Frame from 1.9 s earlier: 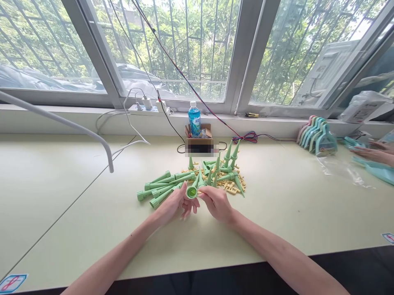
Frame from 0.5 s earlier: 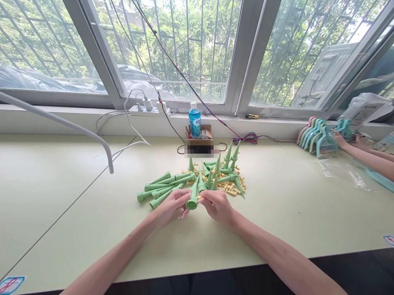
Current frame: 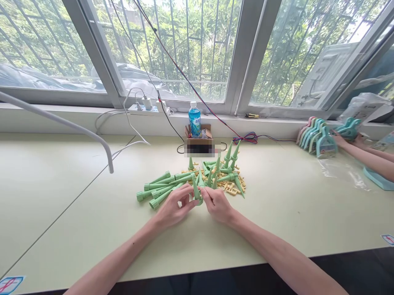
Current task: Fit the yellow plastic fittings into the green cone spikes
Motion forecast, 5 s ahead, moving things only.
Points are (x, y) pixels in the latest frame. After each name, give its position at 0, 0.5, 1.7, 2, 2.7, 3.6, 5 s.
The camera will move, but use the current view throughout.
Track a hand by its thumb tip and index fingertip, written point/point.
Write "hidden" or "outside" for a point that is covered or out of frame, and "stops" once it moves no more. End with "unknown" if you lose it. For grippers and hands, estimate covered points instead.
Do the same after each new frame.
left hand: (199, 200)/(195, 202) (190, 185)/(192, 210) (200, 203)/(195, 206) (197, 192)/(193, 203) (193, 191)/(191, 209) (189, 184)/(188, 202) (199, 199)/(194, 204)

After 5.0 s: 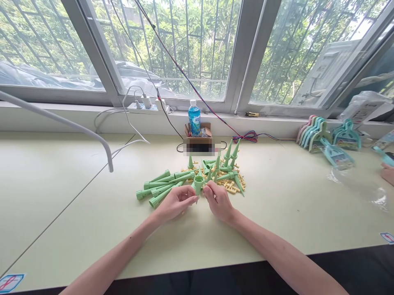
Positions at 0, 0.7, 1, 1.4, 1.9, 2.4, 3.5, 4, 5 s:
green cone spike: (198, 184) (190, 193) (192, 193) (194, 194) (196, 186) (193, 191) (192, 192) (192, 195) (196, 188)
left hand: (199, 198)/(194, 202) (188, 182)/(191, 205) (191, 187)/(191, 202) (197, 196)/(197, 198) (190, 182)/(191, 190) (192, 189)/(191, 203) (190, 183)/(191, 205) (190, 187)/(190, 211) (195, 189)/(193, 189)
right hand: (206, 187)/(208, 197) (198, 196)/(196, 200) (199, 195)/(198, 200) (200, 191)/(208, 201) (204, 186)/(208, 196) (200, 190)/(200, 198) (201, 192)/(200, 201) (199, 196)/(197, 203) (202, 187)/(207, 198)

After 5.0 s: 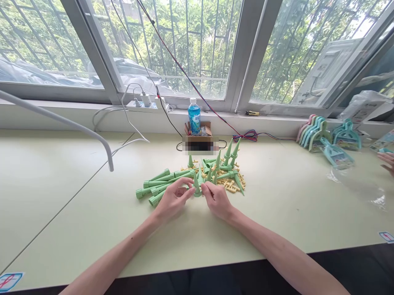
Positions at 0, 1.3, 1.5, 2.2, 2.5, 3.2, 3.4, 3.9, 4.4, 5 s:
green cone spike: (196, 187) (198, 186) (199, 183) (194, 193) (196, 192) (196, 185) (194, 186) (193, 193) (196, 196) (195, 189)
left hand: (195, 188)/(193, 188) (198, 192)/(194, 193) (191, 183)/(194, 203) (191, 188)/(195, 204) (196, 195)/(199, 199) (190, 181)/(192, 202) (192, 184)/(195, 204) (195, 192)/(192, 202) (198, 205)/(197, 201) (195, 189)/(190, 194)

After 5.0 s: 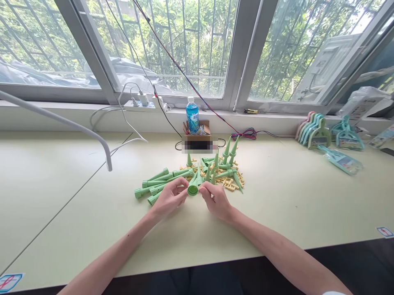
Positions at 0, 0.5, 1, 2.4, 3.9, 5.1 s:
green cone spike: (194, 188) (191, 192) (194, 190) (196, 195) (196, 190) (196, 195)
left hand: (193, 188)/(189, 194) (193, 188)/(190, 200) (198, 196)/(194, 200) (197, 198)/(195, 194) (199, 197)/(192, 201) (198, 197)/(192, 199)
right hand: (202, 187)/(202, 197) (196, 195)/(201, 203) (200, 188)/(205, 202) stops

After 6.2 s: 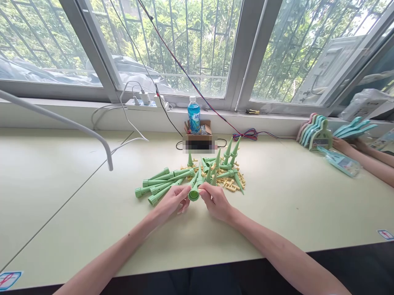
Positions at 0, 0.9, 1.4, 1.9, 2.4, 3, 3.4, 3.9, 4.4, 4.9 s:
left hand: (192, 186)/(190, 203) (198, 191)/(195, 194) (197, 191)/(200, 196) (198, 193)/(199, 200) (198, 195)/(197, 205) (198, 191)/(201, 189) (199, 193)/(198, 195) (197, 194)/(193, 197) (193, 193)/(193, 195) (195, 190)/(194, 187)
right hand: (201, 191)/(201, 199) (200, 186)/(206, 198) (195, 195)/(205, 202) (194, 195)/(204, 205) (192, 196)/(202, 206) (190, 203)/(199, 208) (189, 204)/(199, 209) (194, 197)/(202, 208) (195, 197)/(203, 207) (199, 189)/(209, 199)

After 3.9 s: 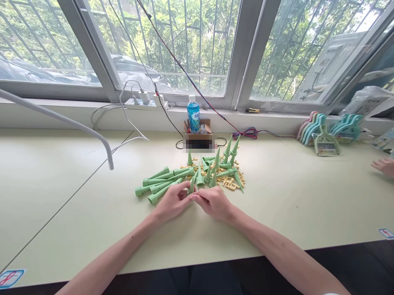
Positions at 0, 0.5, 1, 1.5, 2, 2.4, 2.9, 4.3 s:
left hand: (197, 193)/(193, 196) (193, 192)/(193, 194) (194, 189)/(193, 186) (194, 190)/(193, 191) (192, 186)/(191, 187) (184, 181)/(189, 188) (197, 194)/(194, 192) (191, 184)/(188, 192)
right hand: (194, 196)/(201, 206) (194, 195)/(203, 206) (199, 188)/(209, 198) (196, 192)/(207, 201) (199, 196)/(212, 204) (220, 188)/(227, 192) (223, 191)/(226, 194) (200, 192)/(198, 194)

